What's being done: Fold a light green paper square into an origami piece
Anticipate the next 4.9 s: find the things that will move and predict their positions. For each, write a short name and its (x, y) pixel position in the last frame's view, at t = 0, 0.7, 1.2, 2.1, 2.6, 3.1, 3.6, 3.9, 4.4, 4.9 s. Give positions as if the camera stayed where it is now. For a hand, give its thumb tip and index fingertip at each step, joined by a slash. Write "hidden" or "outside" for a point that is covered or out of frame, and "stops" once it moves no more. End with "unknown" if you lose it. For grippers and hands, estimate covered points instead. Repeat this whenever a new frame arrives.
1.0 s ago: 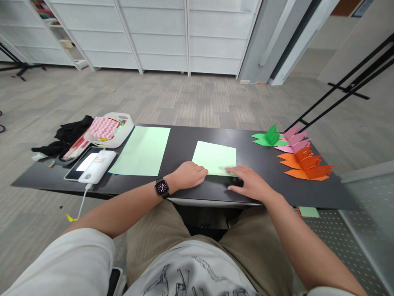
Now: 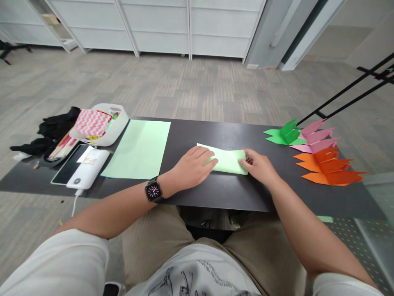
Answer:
left hand: (211, 170)/(216, 163) (225, 188)/(228, 170) (222, 187)/(226, 170) (221, 185)/(224, 170) (221, 187)/(226, 172) stops
right hand: (240, 161)/(239, 156) (239, 147)/(236, 141) (230, 161)/(227, 161) (230, 162)/(226, 159) (230, 163)/(226, 158) (230, 163)/(226, 158) (230, 163)/(226, 158) (243, 156)/(238, 151) (242, 176)/(238, 168) (242, 177)/(238, 169)

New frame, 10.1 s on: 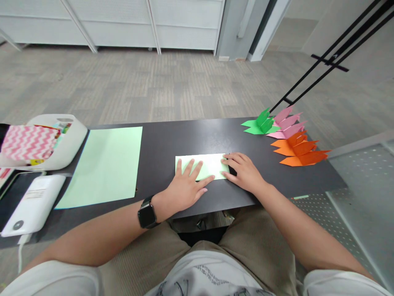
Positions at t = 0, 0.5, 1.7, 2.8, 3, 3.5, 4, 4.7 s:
left hand: (205, 190)/(213, 177) (221, 201)/(223, 180) (188, 192)/(184, 182) (222, 199)/(218, 180) (222, 197)/(217, 180) (219, 195)/(216, 181) (174, 197)/(175, 186) (203, 180)/(204, 178)
right hand: (223, 172)/(221, 163) (225, 174)/(220, 163) (225, 174)/(219, 163) (219, 175)/(214, 158) (228, 174)/(222, 155) (219, 175)/(216, 157) (220, 175)/(216, 157) (220, 174)/(217, 160)

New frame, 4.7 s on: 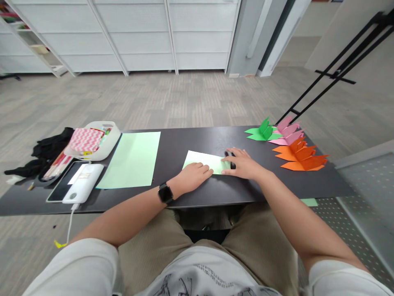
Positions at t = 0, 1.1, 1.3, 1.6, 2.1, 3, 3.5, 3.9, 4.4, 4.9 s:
light green paper square: (207, 163) (205, 155) (205, 155) (204, 156) (205, 156) (205, 161) stops
left hand: (207, 176)/(209, 175) (197, 164)/(198, 166) (197, 165)/(197, 168) (197, 165)/(195, 163) (198, 164)/(200, 161) (199, 168)/(202, 166) (199, 166)/(200, 164) (198, 166)/(201, 164) (197, 166)/(198, 166) (195, 167)/(196, 166)
right hand: (223, 173)/(222, 161) (216, 164)/(213, 163) (215, 162)/(214, 162) (216, 161)/(214, 143) (218, 155)/(214, 146) (211, 163)/(207, 159) (209, 162)/(207, 158) (208, 161)/(207, 157) (206, 161)/(204, 157) (210, 160)/(206, 156)

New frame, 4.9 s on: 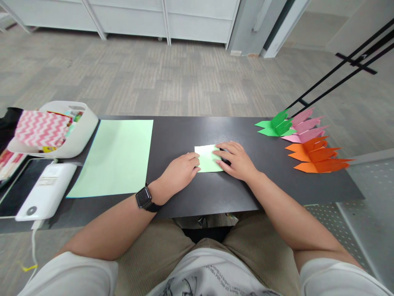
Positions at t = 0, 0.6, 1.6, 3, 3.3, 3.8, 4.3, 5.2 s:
left hand: (199, 168)/(199, 167) (198, 168)/(200, 162) (195, 167)/(198, 162) (194, 163)/(196, 158) stops

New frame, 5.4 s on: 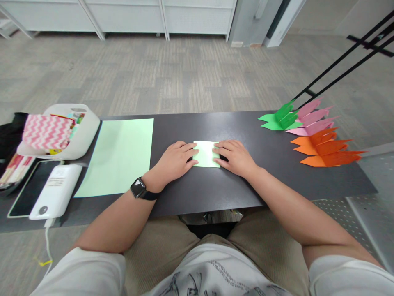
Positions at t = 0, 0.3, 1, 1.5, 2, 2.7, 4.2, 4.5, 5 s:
left hand: (197, 161)/(200, 153) (196, 162)/(199, 152) (195, 162)/(198, 152) (191, 152)/(197, 150) (196, 162)/(198, 150) (196, 161)/(204, 151) (218, 182)/(222, 166) (220, 184)/(220, 166) (202, 138)/(205, 135)
right hand: (214, 160)/(211, 153) (215, 159)/(212, 152) (218, 160)/(213, 147) (219, 160)/(213, 147) (219, 162)/(213, 147) (219, 160)/(213, 147) (224, 134)/(223, 126) (218, 150)/(217, 143) (217, 151)/(216, 143)

